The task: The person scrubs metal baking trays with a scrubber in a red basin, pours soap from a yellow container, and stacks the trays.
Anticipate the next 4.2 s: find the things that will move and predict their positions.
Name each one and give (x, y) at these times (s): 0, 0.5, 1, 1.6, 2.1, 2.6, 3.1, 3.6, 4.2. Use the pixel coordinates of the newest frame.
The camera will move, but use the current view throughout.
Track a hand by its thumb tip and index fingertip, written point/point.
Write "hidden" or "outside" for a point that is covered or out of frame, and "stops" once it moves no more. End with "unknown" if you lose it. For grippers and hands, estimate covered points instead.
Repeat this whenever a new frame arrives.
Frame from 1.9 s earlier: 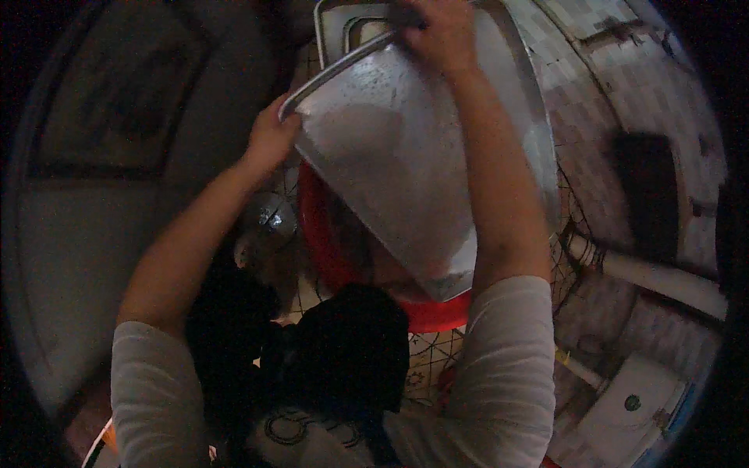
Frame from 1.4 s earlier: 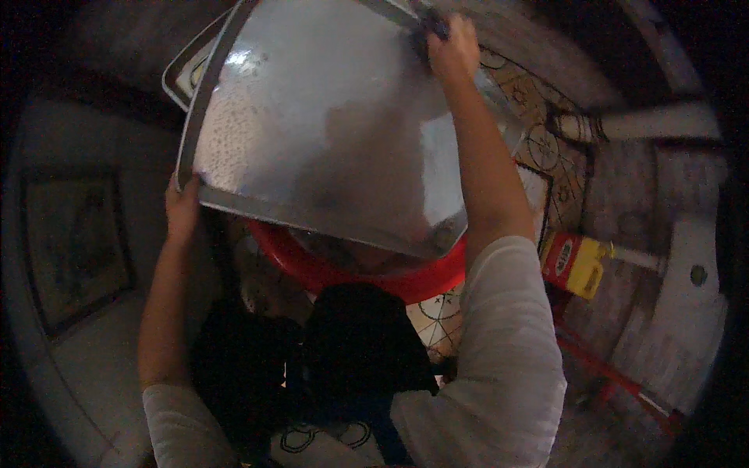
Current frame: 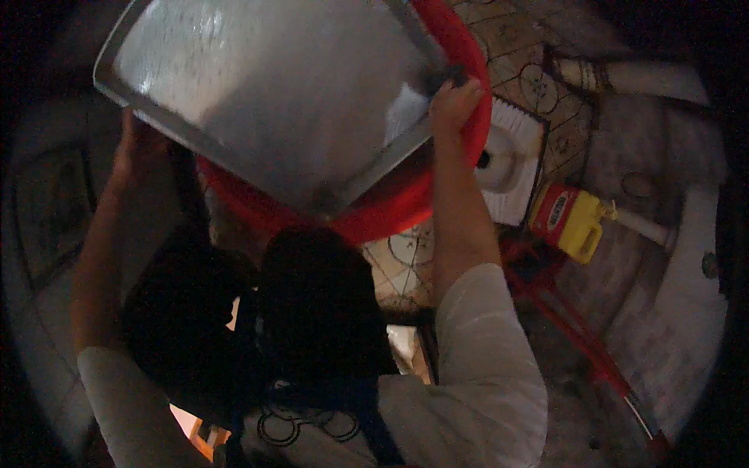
large silver baking tray: (281, 82) (324, 113) (310, 133) (308, 152) (307, 157) (299, 153) (264, 153) (278, 157) (287, 160)
dark steel wool scrubber: (446, 78) (458, 124) (315, 206) (294, 215) (297, 219) (339, 200) (288, 205) (321, 202) (315, 212)
left hand: (129, 114)/(149, 108) (275, 171)/(284, 170) (249, 180)/(263, 176) (242, 166)/(253, 161) (243, 171)/(252, 165) (220, 165)/(220, 161) (212, 207)/(211, 193) (250, 195)/(245, 184) (248, 182)/(249, 179)
right hand: (451, 83)/(467, 82) (452, 126)/(464, 110) (323, 216)/(320, 193) (296, 224)/(286, 214) (299, 232)/(289, 214) (342, 212)/(338, 192) (288, 215)/(294, 197) (337, 210)/(332, 202) (319, 221)/(315, 208)

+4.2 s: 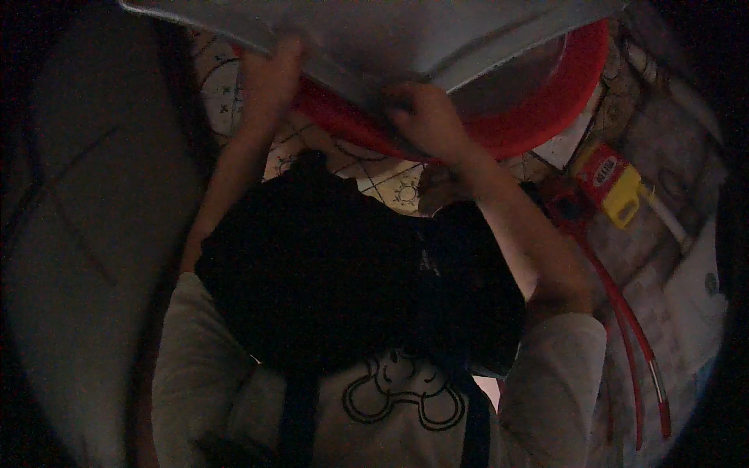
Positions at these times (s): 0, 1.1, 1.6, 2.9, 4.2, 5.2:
large silver baking tray: (369, 23) (375, 2) outside (384, 3) outside outside
dark steel wool scrubber: (387, 104) (380, 97) (452, 64) (445, 81) (589, 26) (459, 103)
left hand: (299, 42)/(293, 42) (352, 81)/(353, 79) (333, 101)/(336, 91) (347, 100)/(346, 83) (222, 46)/(233, 46) unknown
right hand: (394, 118)/(388, 99) (388, 101)/(386, 86) (479, 81)/(473, 60) (461, 94)/(456, 81) (587, 34)/(591, 25) (457, 102)/(460, 84)

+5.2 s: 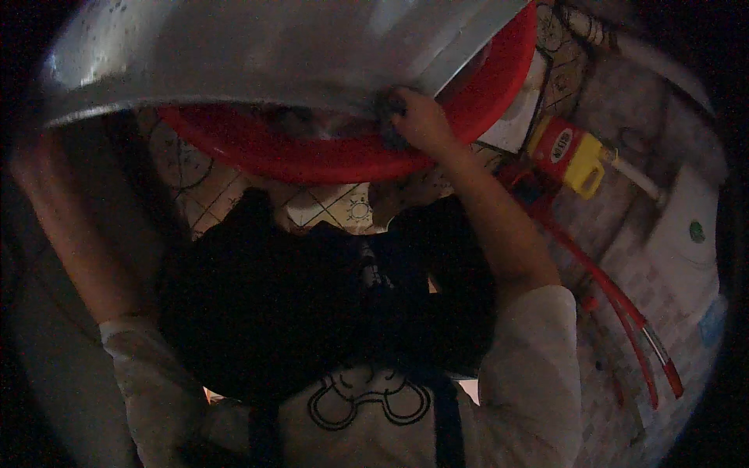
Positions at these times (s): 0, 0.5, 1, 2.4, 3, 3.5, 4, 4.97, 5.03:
large silver baking tray: (287, 35) (289, 42) (293, 52) (281, 2) outside outside outside outside outside
dark steel wool scrubber: (391, 115) (345, 140) (371, 108) (454, 91) hidden outside (481, 44) (331, 93) (324, 97)
right hand: (388, 115)/(389, 96) (347, 139)/(336, 119) (385, 125)/(373, 116) (451, 88)/(459, 79) unknown

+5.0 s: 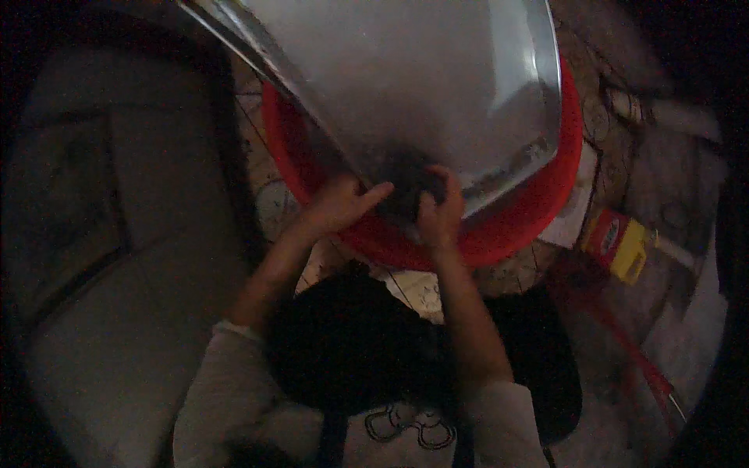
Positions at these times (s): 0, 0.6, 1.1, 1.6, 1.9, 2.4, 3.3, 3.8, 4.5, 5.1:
large silver baking tray: (404, 76) (419, 32) (462, 11) (627, 117) (676, 191) (677, 171) (617, 160) (580, 184) (544, 146) (505, 176)
dark steel wool scrubber: (414, 186) (393, 169) (571, 196) (692, 163) (708, 202) (713, 194) hidden outside outside outside
left hand: (379, 169)/(362, 149) (294, 66)/(308, 32) unknown
right hand: (425, 188)/(432, 163) (396, 184)/(404, 151) (569, 216)/(574, 171) (685, 171)/(701, 155) unknown

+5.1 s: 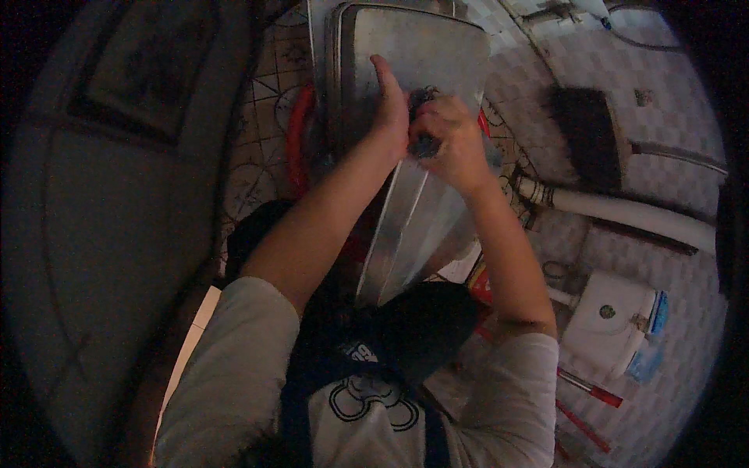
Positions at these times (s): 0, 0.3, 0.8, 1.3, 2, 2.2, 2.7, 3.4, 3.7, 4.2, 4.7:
large silver baking tray: (421, 211) (420, 207) (426, 203) (445, 204) (507, 213) (533, 203) (565, 239) (605, 261) (593, 262) (581, 259) (571, 279)
dark steel wool scrubber: (423, 123) (418, 130) (438, 99) (478, 102) (561, 158) (584, 178) (619, 216) (585, 321) (627, 220) (618, 213) (621, 238)
left hand: (373, 58)/(439, 92) (367, 57)/(421, 91) (374, 54)/(444, 87) (444, 84)/(463, 113) (486, 154)/(482, 170) (567, 81)/(528, 44) (579, 229)/(552, 210) (566, 303)/(535, 307) (545, 300)/(511, 317) (522, 295)/(489, 302) (490, 344)/(481, 341)
right hand: (421, 125)/(424, 108) (422, 150)/(423, 126) (439, 117)/(436, 103) (469, 93)/(462, 83) (623, 132)/(599, 122) (650, 183)/(630, 168) (637, 191)/(620, 181) (585, 298)/(599, 285) (618, 214)/(620, 214) (606, 209)/(613, 201) (607, 238)/(609, 225)

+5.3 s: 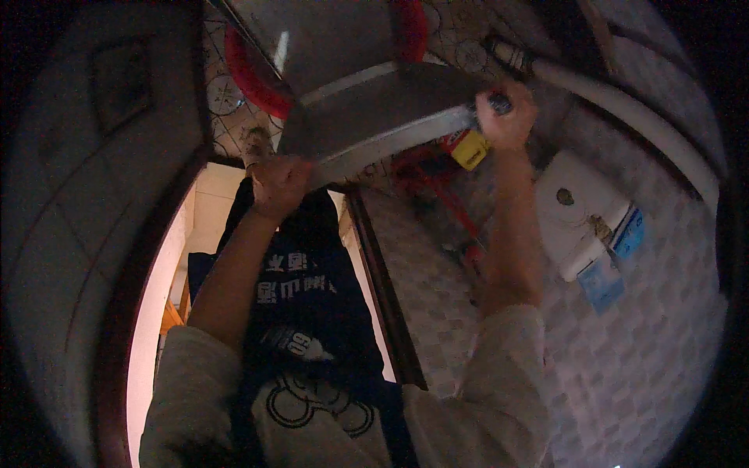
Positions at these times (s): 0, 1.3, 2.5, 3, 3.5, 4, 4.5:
large silver baking tray: (386, 123) (314, 123) (332, 122) (341, 100) (396, 103) (386, 105) (386, 100)
dark steel wool scrubber: (497, 104) (362, 149) (360, 105) (401, 77) (365, 102) (373, 87) (388, 79)
left hand: (302, 167)/(303, 166) (301, 165)/(299, 160) (267, 167)/(260, 163) (186, 146)/(194, 149) (348, 117)/(339, 117) (367, 106)/(354, 106) (364, 103)/(351, 103)
right hand: (466, 100)/(477, 93) (341, 138)/(346, 133) (352, 95)/(359, 87) (394, 73)/(410, 71) (367, 96)/(378, 96) (386, 93)/(399, 84) (409, 82)/(419, 69)

